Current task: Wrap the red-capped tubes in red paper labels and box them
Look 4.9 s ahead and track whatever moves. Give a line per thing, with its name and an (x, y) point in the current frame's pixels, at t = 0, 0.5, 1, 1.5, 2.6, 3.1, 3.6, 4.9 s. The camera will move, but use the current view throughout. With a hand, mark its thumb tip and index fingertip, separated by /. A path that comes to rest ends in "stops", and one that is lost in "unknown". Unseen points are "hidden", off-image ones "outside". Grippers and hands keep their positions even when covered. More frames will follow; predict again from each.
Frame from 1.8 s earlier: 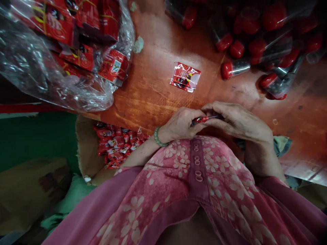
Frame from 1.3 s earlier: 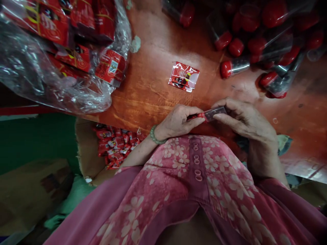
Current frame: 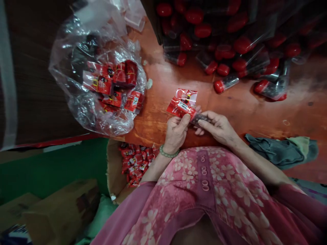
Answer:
clear tube with red cap: (199, 118) (195, 109) (193, 109) (187, 106) (191, 109) (185, 118) (121, 176) hidden
red printed label sleeve: (181, 109) (182, 95) (174, 100) (168, 96) (183, 105) (182, 117) (121, 175) hidden
left hand: (192, 113)/(198, 117) (190, 105)/(199, 108) (186, 103)/(193, 103) (182, 100)/(184, 100) (194, 107)/(201, 110) (191, 120)/(199, 119) (131, 172)/(122, 165) (190, 102)/(192, 102)
right hand: (197, 121)/(197, 120) (196, 111)/(194, 114) (189, 114)/(191, 112) (186, 114)/(185, 107) (192, 117)/(197, 114) (189, 129)/(198, 124) (190, 109)/(191, 99) (220, 87)/(218, 84)

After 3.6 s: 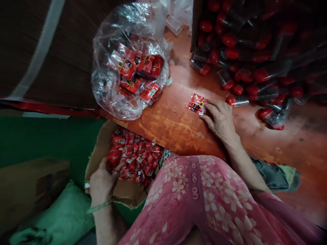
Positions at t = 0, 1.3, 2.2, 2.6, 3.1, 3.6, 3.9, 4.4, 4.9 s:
clear tube with red cap: (237, 101) (236, 102) (219, 128) (214, 128) (213, 125) (214, 126) (212, 129) (208, 117) (208, 112)
red printed label sleeve: hidden (200, 100) (206, 125) (205, 126) (205, 124) (200, 125) (200, 133) (195, 110) (191, 102)
left hand: (123, 161)/(117, 151) (203, 109)/(203, 109) (209, 128)/(206, 128) (208, 128)/(205, 128) (209, 127)/(204, 126) (208, 131)/(205, 129) (210, 132)/(197, 138) (203, 118)/(203, 121) (203, 110)/(201, 112)
right hand: (200, 115)/(202, 107) (231, 104)/(230, 100) (214, 133)/(210, 125) (210, 131)/(205, 125) (210, 128)/(207, 126) (206, 132)/(208, 129) (202, 132)/(206, 129) (211, 110)/(209, 112) (207, 117)/(206, 112)

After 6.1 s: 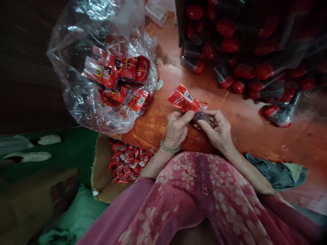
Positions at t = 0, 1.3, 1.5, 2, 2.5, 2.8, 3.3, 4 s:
clear tube with red cap: (202, 117) (194, 115) (190, 112) (194, 110) (193, 122) (193, 128) (190, 139) hidden
red printed label sleeve: (183, 99) (175, 99) (175, 98) (188, 99) (186, 116) (188, 123) (190, 138) hidden
left hand: (194, 110)/(195, 111) (183, 101)/(187, 101) (187, 102)/(189, 99) (194, 107)/(197, 110) (191, 123)/(196, 125) (193, 132)/(199, 129) (193, 150)/(201, 143) unknown
right hand: (198, 122)/(201, 115) (192, 118)/(193, 113) (191, 116)/(192, 115) (193, 120)/(196, 115) (193, 130)/(199, 121) (191, 140)/(201, 131) (193, 152)/(195, 150) (196, 122)/(197, 110)

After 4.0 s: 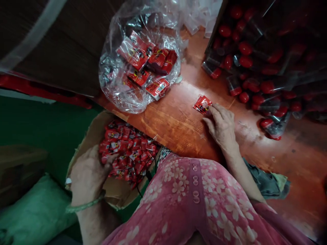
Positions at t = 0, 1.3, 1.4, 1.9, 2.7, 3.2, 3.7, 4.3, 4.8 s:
stack of red printed labels: (203, 105) (206, 110) (205, 111) (203, 114) (205, 119) (205, 114) stops
clear tube with red cap: (270, 127) (271, 126) (267, 125) (249, 126) (224, 121) (232, 127) (225, 128) stops
red printed label sleeve: hidden (211, 108) (210, 109) (208, 111) (208, 113) (213, 124) (212, 127) (207, 128) (209, 129)
right hand: (203, 119)/(206, 109) (259, 125)/(262, 122) (257, 124)/(257, 123) (243, 128)/(243, 121) (219, 121)/(216, 118) (228, 131)/(220, 124) (221, 132)/(212, 125) (219, 130)/(212, 128) (218, 133)/(215, 131)

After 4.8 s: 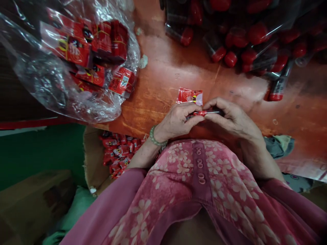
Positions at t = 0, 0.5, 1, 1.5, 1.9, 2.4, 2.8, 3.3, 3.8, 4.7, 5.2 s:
clear tube with red cap: (212, 112) (213, 126) (211, 132) (208, 116) (200, 108) (202, 105) (197, 107) (203, 111) (206, 110) (183, 122) (109, 154)
red printed label sleeve: (196, 114) (198, 126) (198, 132) (190, 109) (183, 95) (187, 93) (182, 96) (189, 98) (196, 101) (182, 121) (109, 152)
left hand: (205, 119)/(203, 117) (204, 131)/(201, 129) (207, 135)/(200, 138) (195, 124)/(194, 117) (195, 103)/(190, 110) (199, 101)/(196, 103) (193, 95)/(193, 95) (202, 103)/(199, 97) (207, 109)/(201, 109) (188, 125)/(189, 120) (124, 150)/(112, 143)
right hand: (205, 117)/(203, 114) (210, 130)/(207, 126) (208, 137)/(203, 131) (210, 119)/(204, 111) (200, 113)/(196, 105) (203, 110)/(199, 98) (199, 113)/(194, 97) (201, 116)/(197, 100) (200, 117)/(202, 104) (192, 131)/(193, 123) (196, 106)/(193, 103)

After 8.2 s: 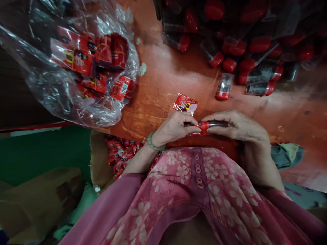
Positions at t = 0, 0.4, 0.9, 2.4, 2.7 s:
clear tube with red cap: (213, 125) (212, 125) (213, 127) (209, 120) (207, 117)
left hand: (201, 130)/(198, 130) (201, 128)/(191, 136) (202, 128)/(195, 137) (202, 124)/(200, 125) (201, 123)/(197, 126)
right hand: (206, 131)/(200, 128) (205, 130)/(202, 129) (206, 136)/(201, 129) (203, 130)/(197, 124) (201, 122)/(196, 121)

